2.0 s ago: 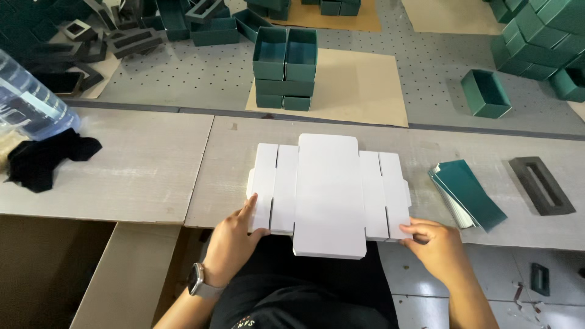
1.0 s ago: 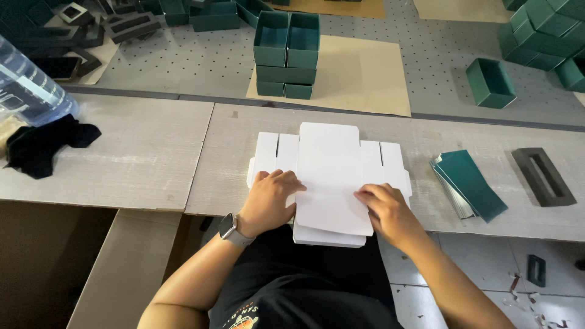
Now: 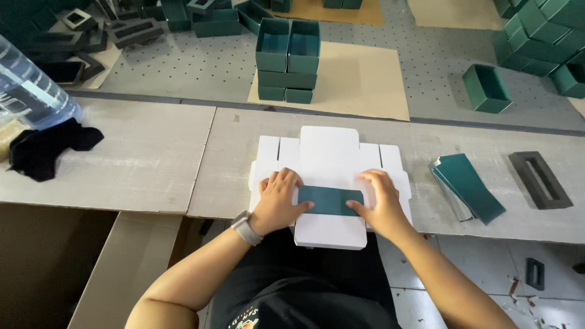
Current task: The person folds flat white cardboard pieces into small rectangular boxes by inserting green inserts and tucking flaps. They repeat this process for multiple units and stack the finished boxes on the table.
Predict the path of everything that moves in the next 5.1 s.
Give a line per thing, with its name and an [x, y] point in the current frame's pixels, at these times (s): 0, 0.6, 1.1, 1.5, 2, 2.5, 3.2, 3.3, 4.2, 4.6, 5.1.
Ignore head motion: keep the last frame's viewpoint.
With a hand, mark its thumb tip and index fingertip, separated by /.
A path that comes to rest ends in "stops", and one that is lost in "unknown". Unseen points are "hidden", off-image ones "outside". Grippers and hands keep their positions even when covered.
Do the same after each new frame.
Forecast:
white and green cardboard box blank: [330, 183] [330, 182] [333, 178] [328, 185] [350, 165] [330, 170] [327, 175] [327, 174] [328, 166] [326, 177] [321, 179]
left hand: [310, 208]/[301, 190] [316, 201]/[315, 199] [320, 191]/[322, 150] [319, 192]/[331, 189] [275, 141]/[287, 148] [308, 199]/[290, 153] [317, 221]/[314, 212] [316, 224]/[318, 199] [327, 193]/[327, 194] [308, 253]/[308, 217] [311, 261]/[305, 220]
right hand: [349, 203]/[358, 179] [339, 201]/[344, 195] [335, 179]/[342, 150] [445, 169]/[432, 140] [415, 244]/[409, 206] [351, 201]/[379, 159] [345, 222]/[343, 216] [335, 226]/[335, 203] [349, 209]/[347, 193] [345, 232]/[321, 226] [281, 194]/[251, 189]

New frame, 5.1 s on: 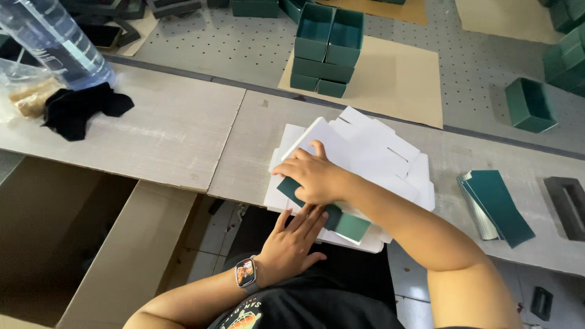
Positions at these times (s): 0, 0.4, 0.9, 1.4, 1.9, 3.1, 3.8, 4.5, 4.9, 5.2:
white and green cardboard box blank: [347, 175] [349, 173] [358, 175] [355, 182] [353, 183] [353, 185] [356, 171] [383, 150] [351, 187] [351, 181]
left hand: [325, 256]/[326, 214] [323, 255]/[324, 216] [329, 218]/[326, 222] [261, 153]/[286, 153] [323, 233]/[323, 192] [339, 223]/[339, 199] [349, 189]/[361, 158] [297, 132]/[319, 146] [285, 213]/[325, 199] [309, 225]/[324, 200]
right hand: [305, 185]/[275, 175] [333, 191]/[316, 203] [435, 212]/[411, 179] [397, 227]/[385, 223] [387, 215]/[380, 206] [359, 226]/[366, 207] [367, 183]/[370, 153] [441, 232]/[419, 211] [397, 274]/[384, 237] [374, 231]/[379, 220]

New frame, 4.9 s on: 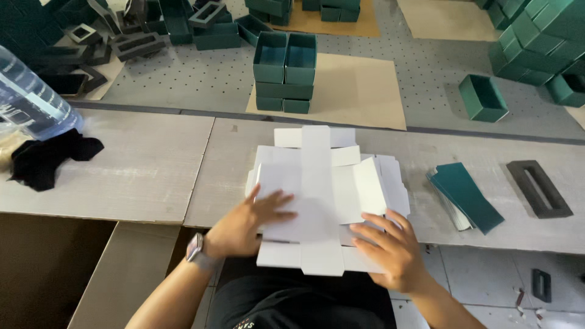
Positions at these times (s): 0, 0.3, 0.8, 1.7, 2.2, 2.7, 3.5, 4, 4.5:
white and green cardboard box blank: [319, 199] [321, 193] [324, 182] [325, 181] [323, 178] [319, 170] [321, 177] [321, 178] [318, 183]
left hand: [261, 235]/[297, 215] [286, 242]/[298, 216] [278, 183]/[269, 155] [314, 224]/[314, 197] [314, 206]/[307, 217] [306, 198]/[315, 200] [317, 266]/[306, 226] stops
right hand: [368, 279]/[356, 244] [350, 239]/[353, 228] [339, 208]/[394, 160] [329, 226]/[333, 207] [328, 210]/[340, 218] [358, 215]/[341, 201] [279, 199]/[252, 191] [293, 196]/[281, 209] [344, 129]/[352, 126]

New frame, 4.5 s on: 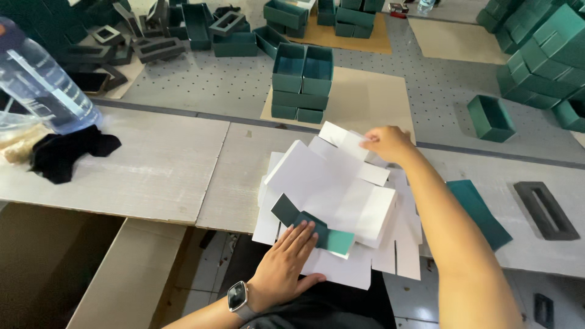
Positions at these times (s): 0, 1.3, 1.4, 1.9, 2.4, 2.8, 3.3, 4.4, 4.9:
white and green cardboard box blank: [331, 194] [338, 223] [339, 226] [339, 222] [341, 223] [336, 223] [337, 225] [339, 210] [339, 210]
left hand: [326, 277]/[317, 234] [298, 234]/[301, 236] [297, 233]/[301, 239] [304, 227]/[325, 230] [315, 234]/[322, 234] [314, 234]/[318, 232] [292, 273]/[319, 231] [317, 227]/[299, 241] [316, 226]/[320, 226]
right hand: [358, 142]/[365, 141] [385, 243]/[374, 243] [394, 252]/[361, 248] [373, 239]/[354, 233] [370, 238]/[364, 238] [363, 239]/[360, 242] [374, 275]/[355, 237] [368, 234]/[373, 205] [366, 236]/[366, 228]

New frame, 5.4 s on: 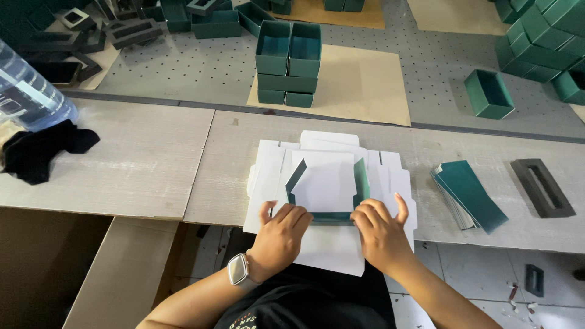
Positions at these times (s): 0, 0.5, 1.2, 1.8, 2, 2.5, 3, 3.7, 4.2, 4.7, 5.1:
white and green cardboard box blank: [327, 198] [335, 210] [336, 273] [333, 205] [332, 204] [332, 203] [337, 199] [328, 208] [334, 229] [341, 218] [335, 200]
left hand: [292, 223]/[307, 222] [315, 233]/[307, 227] [294, 314]/[275, 286] [324, 225]/[321, 234] [319, 224]/[320, 233] [326, 231]/[316, 231] [297, 207]/[314, 200] [320, 236]/[291, 216] [292, 212]/[289, 210] [294, 217]/[297, 217] [299, 220]/[276, 184]
right hand: [371, 222]/[356, 222] [354, 238]/[367, 233] [388, 318]/[411, 300] [330, 246]/[342, 241] [330, 247]/[338, 238] [336, 248]/[339, 238] [355, 227]/[358, 223] [343, 249]/[324, 227] [373, 230]/[364, 222] [382, 219]/[373, 223] [372, 216]/[370, 216]

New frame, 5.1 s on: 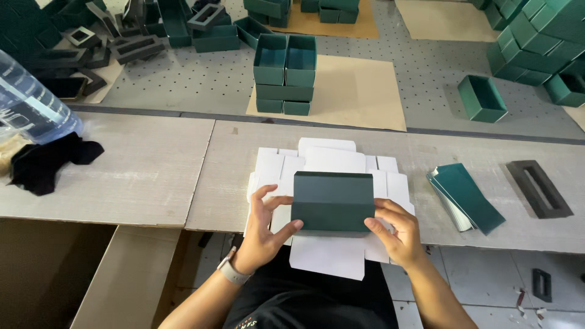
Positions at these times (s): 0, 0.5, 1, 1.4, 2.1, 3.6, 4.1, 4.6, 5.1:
white and green cardboard box blank: [333, 204] [332, 205] [334, 222] [333, 213] [331, 212] [330, 222] [332, 217] [329, 210] [325, 212]
left hand: [298, 225]/[274, 190] [300, 224]/[279, 184] [306, 233]/[284, 191] [307, 227]/[289, 203] [304, 226]/[309, 228] [323, 236]/[314, 236] [324, 232]/[315, 234] [311, 221]/[322, 224] [299, 239]/[289, 179]
right hand: [370, 219]/[368, 219] [366, 219]/[361, 214] [364, 241]/[366, 238] [365, 229]/[377, 240] [360, 228]/[360, 226] [348, 257]/[347, 246] [351, 249]/[349, 238] [464, 211]/[463, 193] [469, 198]/[465, 199]

